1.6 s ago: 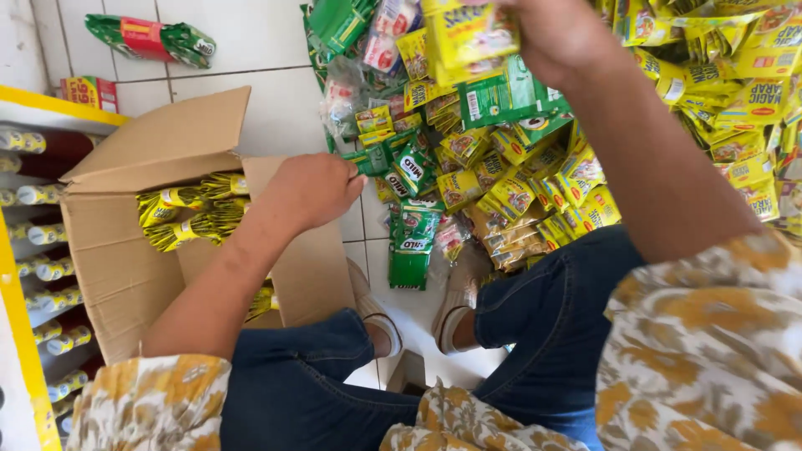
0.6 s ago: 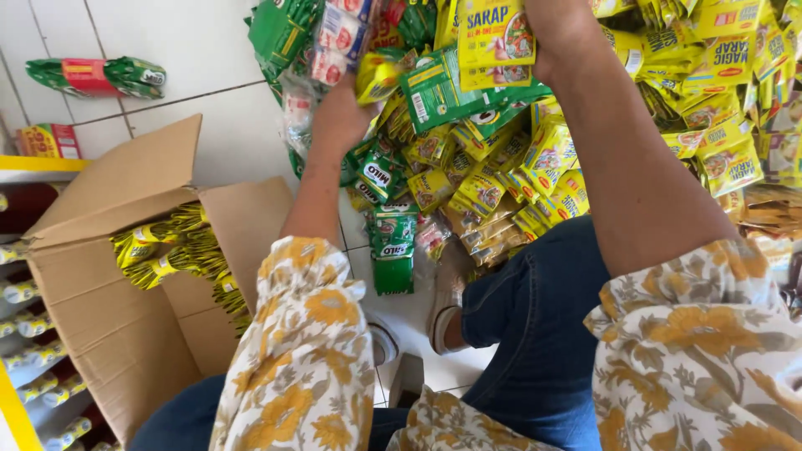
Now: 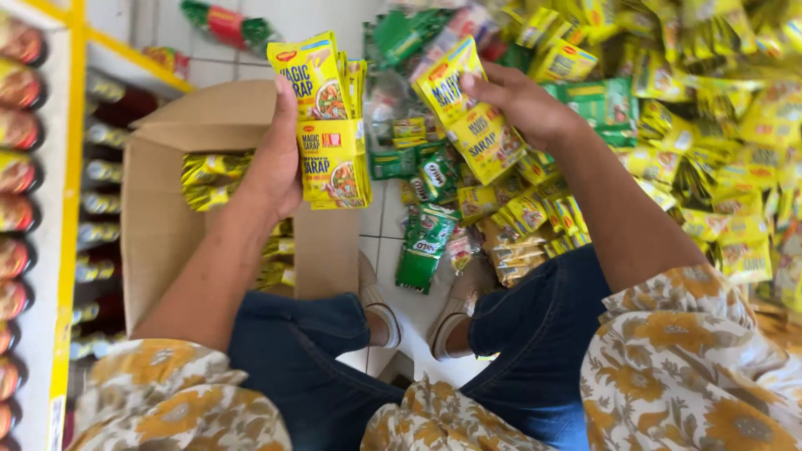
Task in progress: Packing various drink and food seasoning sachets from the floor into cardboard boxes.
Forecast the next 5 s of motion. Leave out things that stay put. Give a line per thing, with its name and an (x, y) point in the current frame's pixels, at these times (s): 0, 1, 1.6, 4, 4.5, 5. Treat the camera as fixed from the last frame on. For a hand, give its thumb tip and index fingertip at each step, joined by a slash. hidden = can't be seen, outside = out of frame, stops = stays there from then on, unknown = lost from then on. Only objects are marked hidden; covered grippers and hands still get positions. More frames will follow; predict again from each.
yellow Magic Sarap sachet bundle: (469, 110) (549, 126) (494, 162) hidden (233, 239) (233, 239)
yellow Magic Sarap sachet bundle: (323, 125) (224, 215) (239, 226) (232, 216) stops
yellow Magic Sarap sachet bundle: hidden hidden hidden (552, 199) (541, 205) (507, 189)
left hand: (292, 85)/(339, 83) (211, 196)/(203, 199) (245, 221)/(229, 227) (472, 135)/(456, 128) (557, 166)/(525, 174) (503, 215)/(504, 192)
right hand: (468, 79)/(452, 75) (549, 74)/(534, 93) (483, 115)/(477, 137) unknown

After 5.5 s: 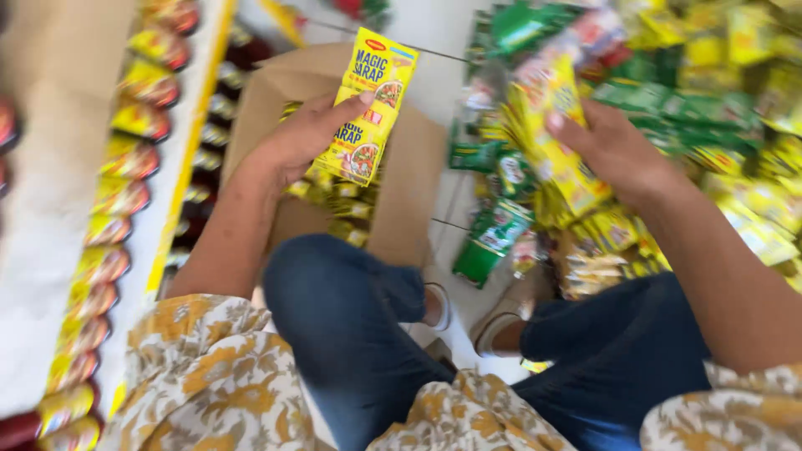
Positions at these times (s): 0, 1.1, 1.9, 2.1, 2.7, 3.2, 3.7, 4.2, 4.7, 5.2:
yellow Magic Sarap sachet bundle: (554, 135) (535, 157) (222, 203) (245, 239) (276, 222) (283, 214) (298, 217) stops
yellow Magic Sarap sachet bundle: (367, 106) (306, 216) (297, 201) stops
yellow Magic Sarap sachet bundle: hidden hidden hidden hidden hidden hidden hidden (730, 175) outside (692, 159)
yellow Magic Sarap sachet bundle: hidden hidden hidden hidden hidden (597, 212) (597, 212) (597, 212) (597, 212) (585, 236)
left hand: (366, 100)/(380, 109) (301, 213)/(304, 205) (290, 220)/(270, 205) (277, 237)/(277, 239) (292, 216)/(284, 218) (301, 230)/(288, 232) (291, 198)/(279, 192) (370, 121)/(358, 99) (584, 186)/(571, 188) (598, 217)/(580, 224)
right hand: (551, 120)/(543, 124) (536, 140)/(537, 152) (284, 214)/(282, 202) (317, 227)/(310, 233) (570, 135)/(569, 141) (632, 150)/(627, 157) (716, 145)/(729, 156) (710, 229)/(723, 198) outside (692, 148)/(694, 153)

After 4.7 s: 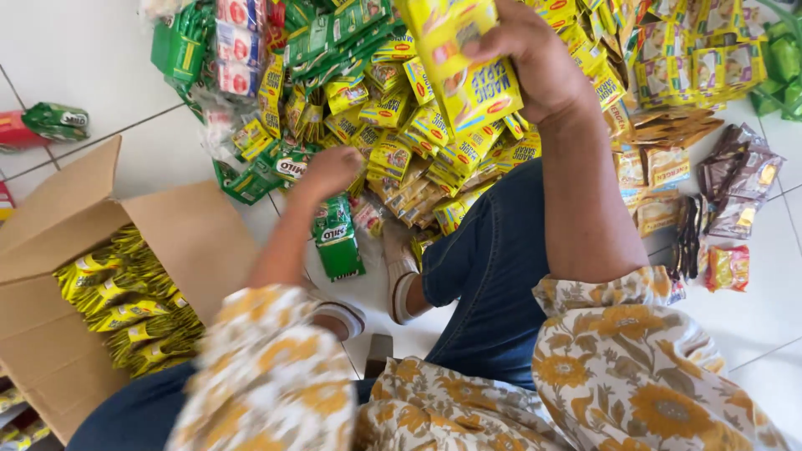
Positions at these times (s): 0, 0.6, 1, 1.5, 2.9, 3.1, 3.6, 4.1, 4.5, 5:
yellow Magic Sarap sachet bundle: (461, 56) (386, 93) (354, 96) (213, 184) (175, 308) (181, 308) (178, 302) (163, 294) (167, 297) (167, 349)
yellow Magic Sarap sachet bundle: (388, 159) (399, 192) (302, 174) (13, 245) (226, 350) (239, 342) (215, 358) (227, 322) (220, 325) (180, 341)
left hand: (359, 158)/(356, 163) (393, 171)/(392, 182) (295, 176)/(303, 172) outside/(54, 191) (285, 342)/(272, 321) (293, 332)/(279, 317) (238, 329)/(214, 333) (247, 302)/(253, 345) (217, 312)/(260, 324) (195, 380)/(206, 337)
right hand: (466, 58)/(439, 21) (371, 90)/(388, 83) (337, 92)/(346, 94) (180, 164)/(193, 178) (143, 304)/(168, 310) (149, 293)/(169, 305) (146, 292)/(168, 303) (132, 284)/(150, 295) (135, 288)/(157, 297) (162, 348)/(165, 340)

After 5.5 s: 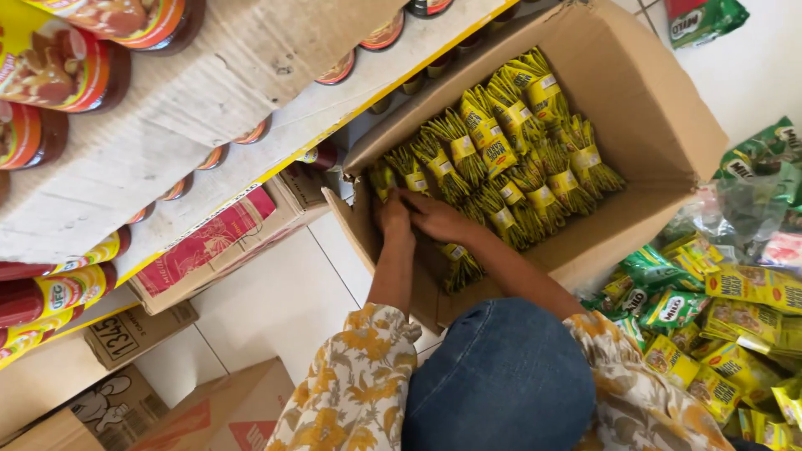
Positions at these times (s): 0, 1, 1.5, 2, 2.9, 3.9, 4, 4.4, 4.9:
yellow Magic Sarap sachet bundle: (382, 183) (388, 178) (417, 179) (424, 171) hidden (407, 205) stops
yellow Magic Sarap sachet bundle: (692, 376) (692, 376) (692, 376) (692, 376) (692, 376) (692, 376) (700, 378) (711, 393) (740, 382)
left hand: (398, 185)/(385, 186) (395, 181)/(377, 171) (423, 172)/(378, 169) (408, 151)/(395, 138) (637, 280)/(620, 253) (687, 354)/(684, 342) (699, 363)/(693, 347) (705, 405)/(696, 364) (764, 390)/(724, 363)
right hand: (410, 219)/(402, 188) (443, 262)/(425, 231) (502, 263)/(516, 263) outside outside outside outside outside outside

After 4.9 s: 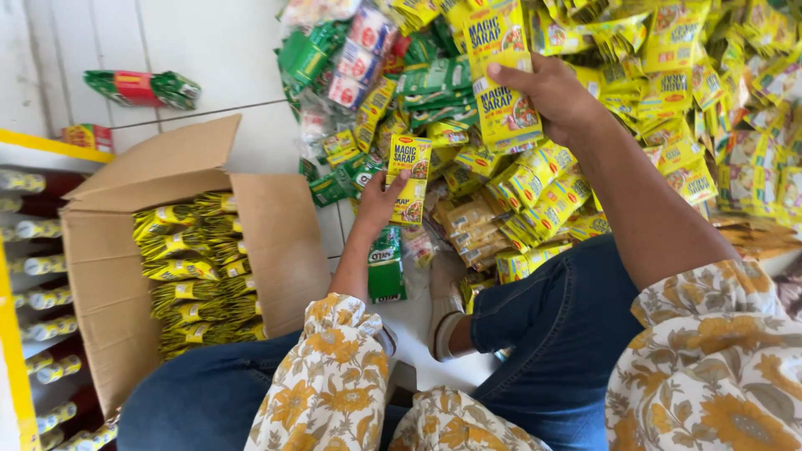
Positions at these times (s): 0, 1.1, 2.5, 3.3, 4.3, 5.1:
yellow Magic Sarap sachet bundle: (504, 78) (439, 149) (404, 174) (402, 174) (331, 237) (215, 298)
yellow Magic Sarap sachet bundle: (407, 179) (99, 307) (261, 374) (231, 383) (219, 391) (175, 392)
left hand: (405, 172)/(400, 179) (136, 281)/(128, 267) (286, 347)/(287, 340) (277, 378)/(277, 362) (263, 369)/(261, 377) (250, 358)/(239, 356)
right hand: (493, 70)/(486, 68) (426, 149)/(428, 150) (396, 176)/(397, 171) (393, 177)/(395, 167) (329, 248)/(332, 232) (213, 309)/(218, 286)

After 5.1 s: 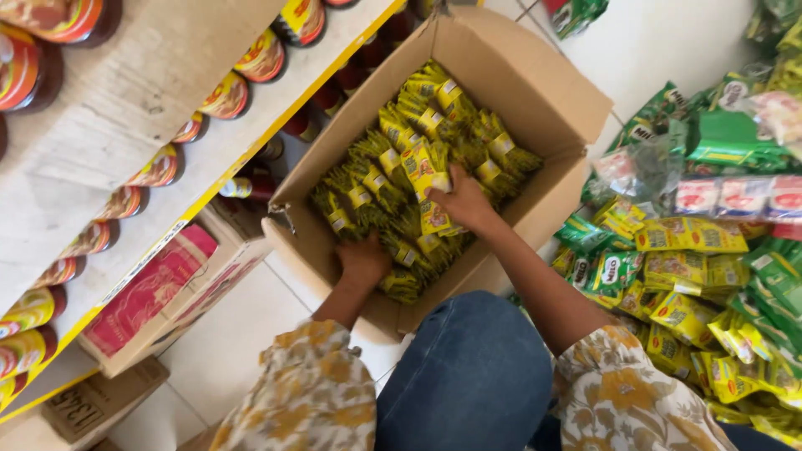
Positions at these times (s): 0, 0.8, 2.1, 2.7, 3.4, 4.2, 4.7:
yellow Magic Sarap sachet bundle: (431, 185) (437, 99) (456, 89) stops
yellow Magic Sarap sachet bundle: hidden hidden (677, 284) (677, 284) (677, 284) (682, 280) (720, 266)
left hand: (387, 252)/(373, 236) (406, 183)/(410, 167) (469, 161)/(456, 110) (445, 163)/(435, 128) (458, 156)/(440, 125) (451, 164)/(438, 133) (512, 174)/(506, 159)
right hand: (427, 194)/(443, 179) (445, 125)/(462, 87) (738, 254)/(739, 248) (700, 284)/(726, 223) (712, 303)/(709, 275) (715, 307)/(715, 273) (731, 288)/(711, 257)

